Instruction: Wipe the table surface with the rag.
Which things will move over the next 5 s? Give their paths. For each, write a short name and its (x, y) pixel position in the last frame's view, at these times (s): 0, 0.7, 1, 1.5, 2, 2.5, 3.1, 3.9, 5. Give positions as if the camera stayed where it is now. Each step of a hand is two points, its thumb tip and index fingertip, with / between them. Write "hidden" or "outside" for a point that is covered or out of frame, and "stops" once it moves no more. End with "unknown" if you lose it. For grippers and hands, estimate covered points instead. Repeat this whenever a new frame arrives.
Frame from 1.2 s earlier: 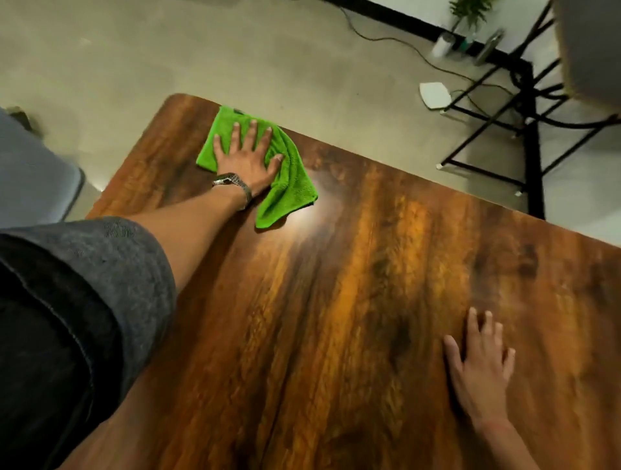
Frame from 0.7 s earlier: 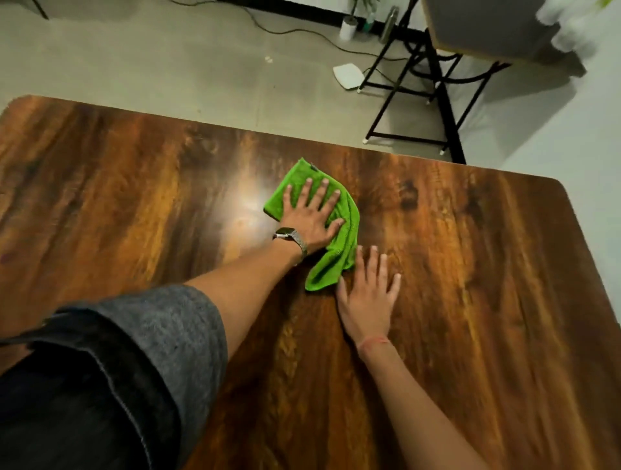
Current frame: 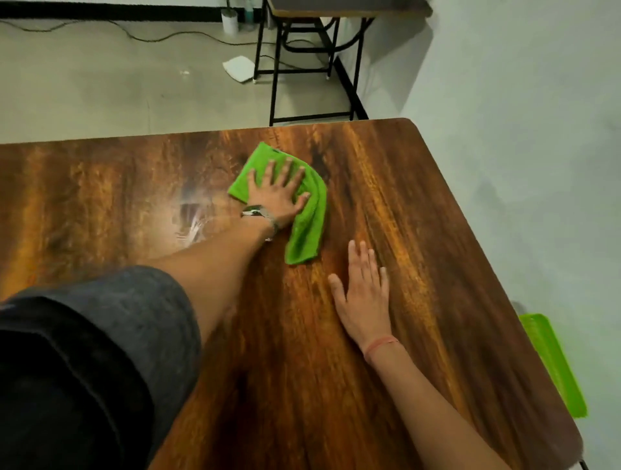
green rag: (286, 194) (343, 202) (328, 159) (336, 140) (427, 176) (498, 316) outside outside hidden
left hand: (308, 193)/(301, 169) (285, 185)/(276, 161) (277, 182)/(265, 158) (278, 184)/(268, 159) (277, 185)/(265, 159) (282, 200)/(271, 175) (300, 415)/(323, 380) outside unknown
right hand: (335, 272)/(354, 241) (326, 208)/(335, 181) (312, 156)/(320, 137) (314, 125)/(322, 124) (427, 176)/(433, 162) (499, 318)/(508, 297) outside/(319, 438) outside unknown

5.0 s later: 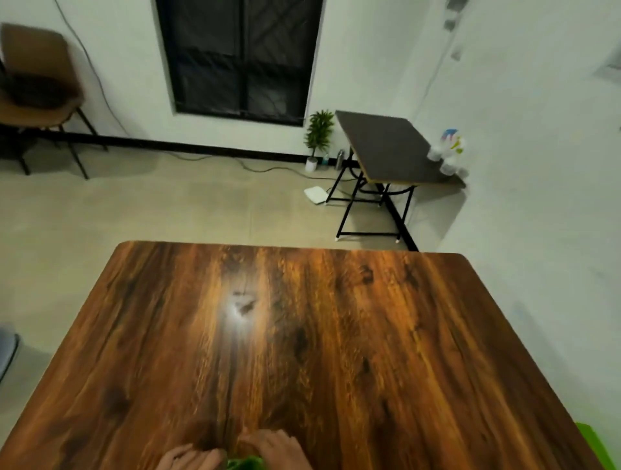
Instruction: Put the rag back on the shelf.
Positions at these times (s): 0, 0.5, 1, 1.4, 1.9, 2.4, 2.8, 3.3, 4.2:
green rag: hidden hidden (298, 322) (331, 221) (395, 291) outside outside outside outside

